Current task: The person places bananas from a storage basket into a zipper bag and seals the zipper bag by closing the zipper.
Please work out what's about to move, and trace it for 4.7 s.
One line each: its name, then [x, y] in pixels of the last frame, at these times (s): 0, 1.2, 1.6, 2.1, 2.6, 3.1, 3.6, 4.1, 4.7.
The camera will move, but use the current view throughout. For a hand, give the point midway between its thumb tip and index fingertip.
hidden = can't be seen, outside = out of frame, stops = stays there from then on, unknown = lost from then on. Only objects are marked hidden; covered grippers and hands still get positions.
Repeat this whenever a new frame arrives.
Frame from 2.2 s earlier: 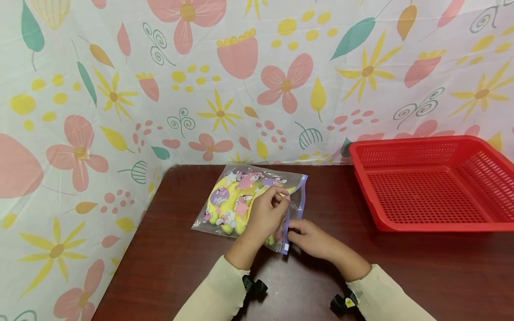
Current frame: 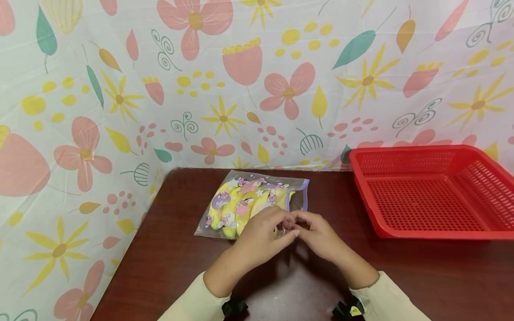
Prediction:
clear zipper bag with purple seal: [251, 204] [253, 205] [253, 205] [254, 203] [256, 206] [260, 208] [269, 204] [274, 193] [299, 199]
bunch of yellow bananas: [245, 207] [245, 207] [247, 208] [248, 207] [254, 209] [258, 215] [265, 214] [268, 206] [298, 215]
left hand: [304, 229] [295, 236] [288, 230] [276, 224] [268, 224] [258, 216] [248, 204] [236, 178] [255, 174]
right hand: [294, 224] [296, 221] [299, 212] [321, 197] [317, 199] [317, 200] [326, 190] [340, 175] [362, 163]

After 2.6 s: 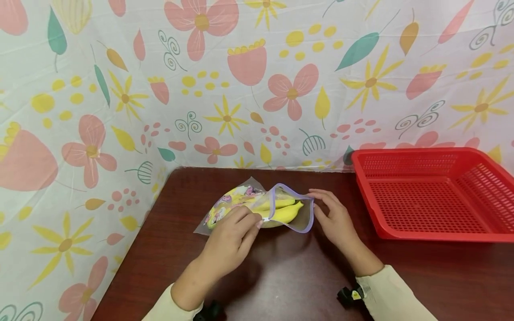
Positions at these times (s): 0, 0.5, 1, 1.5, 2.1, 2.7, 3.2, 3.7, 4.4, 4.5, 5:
clear zipper bag with purple seal: [259, 205] [262, 208] [272, 204] [276, 192] [301, 199] [303, 193] [306, 192] [305, 192] [310, 190] stops
bunch of yellow bananas: [256, 209] [261, 214] [268, 213] [271, 205] [300, 215] stops
left hand: [270, 224] [260, 215] [251, 203] [239, 178] [258, 174] [260, 173] [265, 168] stops
right hand: [319, 200] [319, 200] [328, 191] [342, 175] [365, 164] [368, 163] [373, 159] [359, 157] [280, 171] [275, 171] [267, 165]

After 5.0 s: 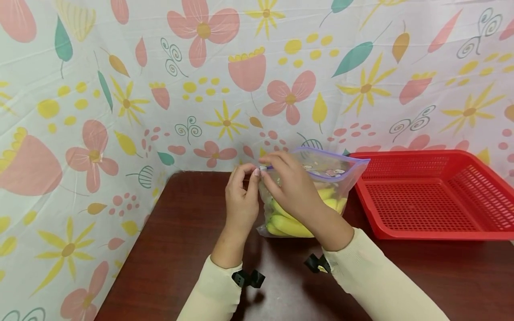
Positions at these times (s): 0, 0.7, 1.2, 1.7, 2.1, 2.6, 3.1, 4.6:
right hand: [268, 168] [268, 169] [270, 170] [271, 170] [272, 169] [276, 169] stops

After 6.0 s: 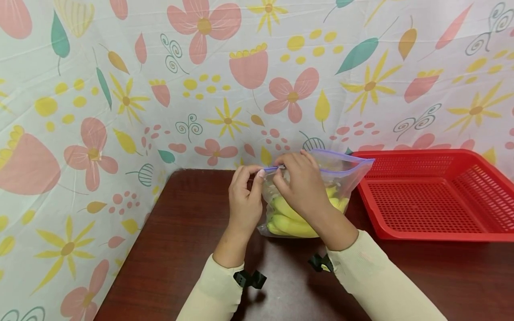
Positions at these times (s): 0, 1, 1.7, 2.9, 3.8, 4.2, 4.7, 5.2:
right hand: [286, 168] [290, 167] [293, 166] [300, 165] [304, 166] [305, 165] [307, 164] [310, 165]

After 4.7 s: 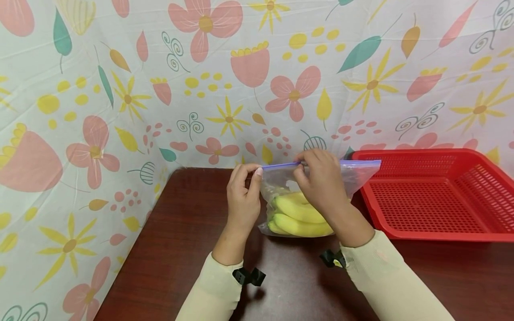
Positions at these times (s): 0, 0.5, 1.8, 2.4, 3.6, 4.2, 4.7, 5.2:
right hand: [308, 163] [311, 164] [316, 162] [318, 162] [323, 162] [326, 162] [329, 161] [332, 163]

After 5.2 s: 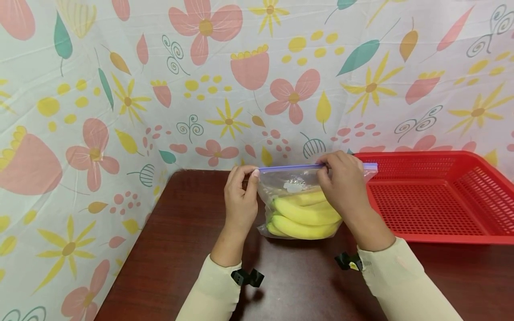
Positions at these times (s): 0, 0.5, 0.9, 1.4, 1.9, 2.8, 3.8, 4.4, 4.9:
right hand: [331, 165] [335, 165] [338, 166] [343, 166] [349, 166] [357, 165] [364, 168] stops

